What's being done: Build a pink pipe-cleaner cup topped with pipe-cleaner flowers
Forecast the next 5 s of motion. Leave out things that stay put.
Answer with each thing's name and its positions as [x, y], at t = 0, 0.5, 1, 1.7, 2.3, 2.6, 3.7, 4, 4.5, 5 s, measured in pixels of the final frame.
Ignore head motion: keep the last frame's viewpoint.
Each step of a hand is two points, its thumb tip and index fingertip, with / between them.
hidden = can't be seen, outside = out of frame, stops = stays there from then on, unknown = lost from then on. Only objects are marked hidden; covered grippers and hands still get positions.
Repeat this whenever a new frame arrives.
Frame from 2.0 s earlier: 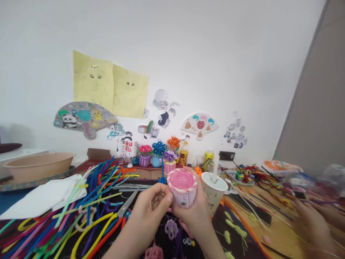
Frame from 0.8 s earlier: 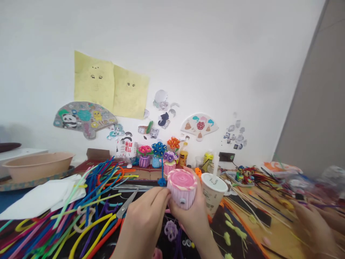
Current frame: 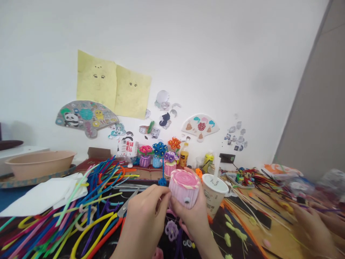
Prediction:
left hand: [165, 194]/[171, 199] [161, 203]/[170, 208] [166, 198]/[170, 207] [166, 199]/[169, 211] [162, 202]/[162, 217] [163, 201]/[163, 216] [170, 207]/[179, 198] [169, 205]/[180, 200] [170, 202]/[178, 202] [167, 199]/[173, 207]
right hand: [172, 197]/[187, 170] [171, 198]/[186, 170] [169, 199]/[183, 171] [169, 200]/[183, 171] [166, 205]/[181, 173] [166, 205]/[180, 173] [173, 198]/[185, 170] [172, 199]/[184, 171] [171, 203]/[183, 171] [170, 205]/[182, 172]

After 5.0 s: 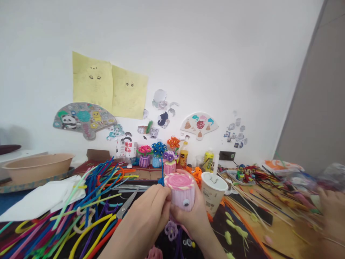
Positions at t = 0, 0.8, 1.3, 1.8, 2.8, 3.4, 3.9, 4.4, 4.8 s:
pink pipe-cleaner cup: [180, 191] [175, 184] [172, 183] [173, 183] [173, 185] [174, 181] [171, 181] stops
left hand: [164, 199]/[170, 207] [166, 192]/[168, 174] [165, 190]/[165, 174] [164, 193]/[165, 176] [163, 194]/[167, 177] [164, 192]/[166, 192] [162, 194]/[168, 194] [160, 196]/[166, 203] [160, 194]/[166, 200]
right hand: [167, 206]/[179, 171] [184, 193]/[187, 170] [172, 196]/[178, 174] [172, 199]/[177, 175] [170, 197]/[176, 175] [174, 194]/[180, 173] [173, 194]/[179, 171] [171, 195]/[176, 177] [170, 196]/[174, 178]

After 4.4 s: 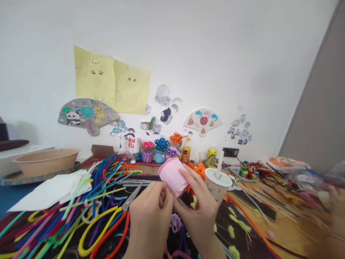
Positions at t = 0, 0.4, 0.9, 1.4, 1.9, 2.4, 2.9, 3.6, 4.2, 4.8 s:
pink pipe-cleaner cup: [174, 177] [174, 177] [179, 178] [176, 189] [173, 196] [174, 192] [174, 193] [179, 185] stops
left hand: [164, 190]/[170, 197] [165, 188]/[171, 194] [145, 177]/[147, 181] [151, 177]/[148, 187] [173, 190]/[170, 174] [176, 194]/[168, 169] [173, 190]/[167, 169] [168, 190]/[173, 190] [169, 196]/[173, 190] [171, 200]/[176, 192]
right hand: [175, 190]/[181, 172] [174, 190]/[179, 173] [183, 188]/[188, 168] [187, 179]/[183, 162] [186, 180]/[185, 164] [175, 199]/[182, 162] [177, 196]/[183, 163] [174, 189]/[191, 161] [174, 192]/[197, 159] [176, 192]/[193, 161]

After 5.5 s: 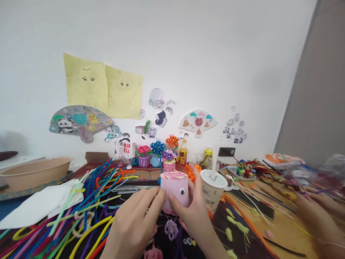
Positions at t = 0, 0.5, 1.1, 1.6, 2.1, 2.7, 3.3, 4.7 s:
pink pipe-cleaner cup: [175, 191] [174, 192] [174, 192] [174, 194] [172, 185] [169, 191] [168, 195] [163, 205]
left hand: [157, 205]/[163, 194] [155, 212]/[164, 192] [161, 207]/[166, 194] [149, 201]/[155, 190] [162, 193]/[165, 177] [164, 194]/[171, 179] [168, 202]/[172, 176] [155, 216]/[157, 172]
right hand: [171, 195]/[191, 164] [165, 198]/[188, 164] [167, 197]/[189, 162] [169, 203]/[189, 165] [179, 189]/[182, 167] [176, 194]/[178, 174] [172, 202]/[174, 178] [163, 223]/[166, 190]

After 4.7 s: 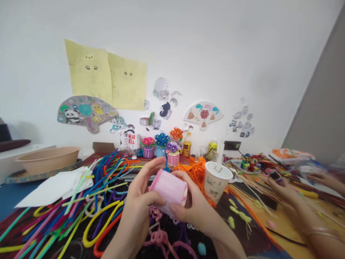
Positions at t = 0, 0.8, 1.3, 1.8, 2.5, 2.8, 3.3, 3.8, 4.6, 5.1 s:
pink pipe-cleaner cup: [169, 192] [179, 173] [177, 172] [176, 173] [177, 175] [177, 174] [175, 173] [171, 176] [175, 178] [174, 173]
left hand: [161, 202]/[162, 161] [166, 187]/[173, 183] [166, 190]/[169, 181] [168, 191]/[171, 187] [160, 184]/[163, 180] [165, 185]/[167, 182] [165, 190]/[168, 194] [167, 189]/[169, 203] [160, 182]/[162, 185] [168, 187]/[171, 184]
right hand: [169, 208]/[171, 179] [173, 187]/[185, 167] [172, 186]/[183, 168] [170, 187]/[181, 168] [174, 189]/[183, 170] [175, 187]/[183, 170] [172, 187]/[181, 168] [170, 191]/[177, 167] [175, 191]/[179, 168] [173, 186]/[180, 166]

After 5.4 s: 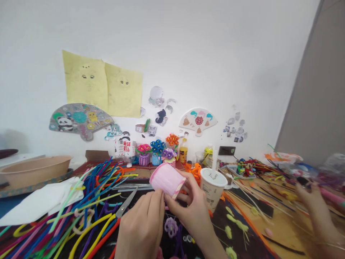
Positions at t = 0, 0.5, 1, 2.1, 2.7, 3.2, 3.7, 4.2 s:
left hand: [159, 203]/[163, 193] [161, 201]/[167, 202] [150, 189]/[153, 188] [161, 196]/[164, 198] [162, 193]/[163, 193] [162, 192]/[163, 194] [163, 195]/[165, 202] [163, 196]/[165, 199]

